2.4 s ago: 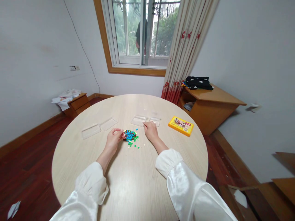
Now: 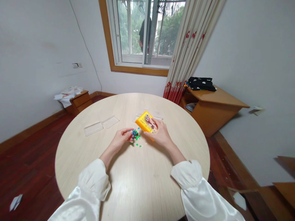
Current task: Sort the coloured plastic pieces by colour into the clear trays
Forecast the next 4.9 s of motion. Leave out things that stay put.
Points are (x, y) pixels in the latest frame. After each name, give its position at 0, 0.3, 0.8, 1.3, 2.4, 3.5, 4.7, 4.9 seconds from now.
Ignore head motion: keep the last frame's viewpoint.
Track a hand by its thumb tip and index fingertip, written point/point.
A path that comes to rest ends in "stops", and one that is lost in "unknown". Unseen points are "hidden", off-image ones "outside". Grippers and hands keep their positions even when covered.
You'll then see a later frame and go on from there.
yellow hinged plastic box: (147, 124) (139, 128) (140, 128) (136, 124) (138, 123) (135, 131) (143, 119) (145, 120)
left hand: (134, 132)/(134, 131) (136, 134)/(134, 135) (133, 131)/(133, 133) (130, 128)/(129, 128) (125, 129)/(125, 125) (122, 129)/(120, 125) (131, 130)/(128, 132) (132, 131)/(130, 133)
right hand: (145, 132)/(150, 119) (137, 139)/(141, 123) (140, 135)/(144, 122) (142, 136)/(144, 121) (152, 132)/(146, 126) (149, 134)/(147, 135) (155, 123)/(158, 121) (154, 124)/(154, 124)

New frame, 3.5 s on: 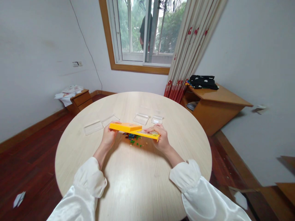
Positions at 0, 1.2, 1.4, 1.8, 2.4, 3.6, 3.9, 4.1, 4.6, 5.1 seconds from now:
yellow hinged plastic box: (135, 130) (144, 117) (145, 119) (145, 121) (154, 118) (179, 124) (177, 121) (176, 121) (174, 122) (174, 122)
left hand: (122, 127)/(120, 124) (131, 129)/(128, 130) (132, 129)/(129, 132) (133, 132)/(132, 138) (123, 126)/(121, 131) (118, 124)/(115, 129) (117, 123)/(115, 128) stops
right hand: (149, 133)/(147, 134) (156, 121)/(158, 120) (154, 123)/(154, 123) (155, 123)/(156, 128) (164, 119)/(164, 123) (187, 124)/(188, 121) (185, 121)/(185, 119) (183, 120)/(185, 117) (181, 121)/(186, 116) (180, 121)/(183, 117)

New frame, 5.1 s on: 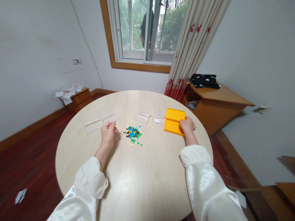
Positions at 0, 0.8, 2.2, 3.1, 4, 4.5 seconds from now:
clear plastic tray: (94, 126) (94, 126) (100, 125) (107, 122) stops
clear plastic tray: (111, 119) (111, 119) (117, 120) (123, 120) stops
left hand: (116, 121)/(114, 126) (112, 121)/(111, 125) (108, 126)/(111, 125) (114, 125)/(114, 121) (122, 156)/(118, 146) (115, 132)/(117, 133)
right hand: (182, 120)/(185, 117) (185, 118)/(185, 114) (150, 123)/(147, 123) (148, 125)/(145, 120) (154, 153)/(157, 141) (143, 137)/(141, 131)

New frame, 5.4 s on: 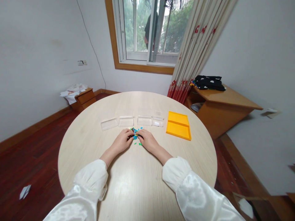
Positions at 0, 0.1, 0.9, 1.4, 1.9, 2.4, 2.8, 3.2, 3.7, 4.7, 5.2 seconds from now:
left hand: (133, 137)/(136, 136) (132, 138)/(136, 138) (123, 134)/(126, 133) (119, 129)/(119, 123) (122, 131)/(123, 129) (122, 128)/(122, 128) (118, 128)/(121, 128) (116, 128)/(120, 128) (114, 129)/(117, 125) (119, 129)/(120, 128) (117, 127)/(119, 126)
right hand: (138, 136)/(134, 135) (140, 135)/(135, 134) (144, 139)/(139, 139) (148, 133)/(149, 125) (150, 132)/(152, 124) (151, 132)/(152, 124) (150, 133)/(151, 124) (150, 133)/(151, 125) (150, 131)/(148, 124) (135, 143)/(134, 142) (136, 144)/(135, 142)

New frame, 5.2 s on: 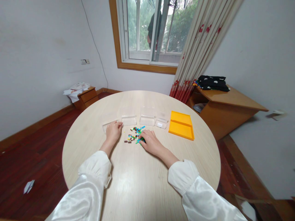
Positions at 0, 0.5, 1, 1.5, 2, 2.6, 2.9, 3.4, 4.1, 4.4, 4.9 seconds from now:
small blue plastic piece: hidden hidden hidden hidden hidden (139, 133) (131, 126) (117, 121) (113, 126) hidden hidden
left hand: (121, 125)/(122, 124) (121, 125)/(122, 125) (122, 125)/(124, 124) (125, 125)/(126, 124) (129, 125)/(130, 126) (140, 134)/(140, 135) (133, 126)/(133, 126) (116, 120)/(118, 121) (111, 126)/(113, 124) (111, 126)/(113, 123) (116, 122)/(117, 122)
right hand: (140, 141)/(139, 140) (140, 141)/(139, 142) (140, 141)/(139, 141) (139, 141)/(137, 138) (139, 138)/(138, 137) (138, 135)/(136, 134) (140, 136)/(138, 136) (140, 142)/(139, 142) (139, 143)/(138, 142) (140, 143)/(139, 143) (141, 138)/(140, 139)

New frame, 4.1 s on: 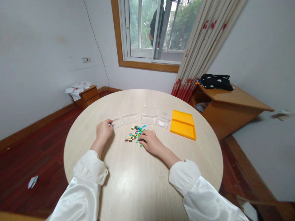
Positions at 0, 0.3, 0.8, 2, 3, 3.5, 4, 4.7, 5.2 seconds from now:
small blue plastic piece: hidden hidden hidden (130, 126) (111, 121) (112, 123) stops
small blue plastic piece: hidden hidden hidden hidden hidden hidden hidden (137, 132) (125, 122)
left hand: (110, 125)/(113, 122) (110, 125)/(112, 122) (115, 121)/(117, 120) (130, 126)/(130, 127) (110, 123)/(112, 120) (114, 121)/(115, 121) (121, 119)/(119, 126) (137, 133)/(139, 132) (126, 123)/(126, 127)
right hand: (139, 142)/(138, 141) (139, 142)/(138, 142) (141, 137)/(139, 138) (145, 130)/(142, 128) (152, 131)/(147, 130) (153, 131)/(150, 131) (150, 127)/(147, 127) (139, 133)/(140, 134) (142, 135)/(140, 135)

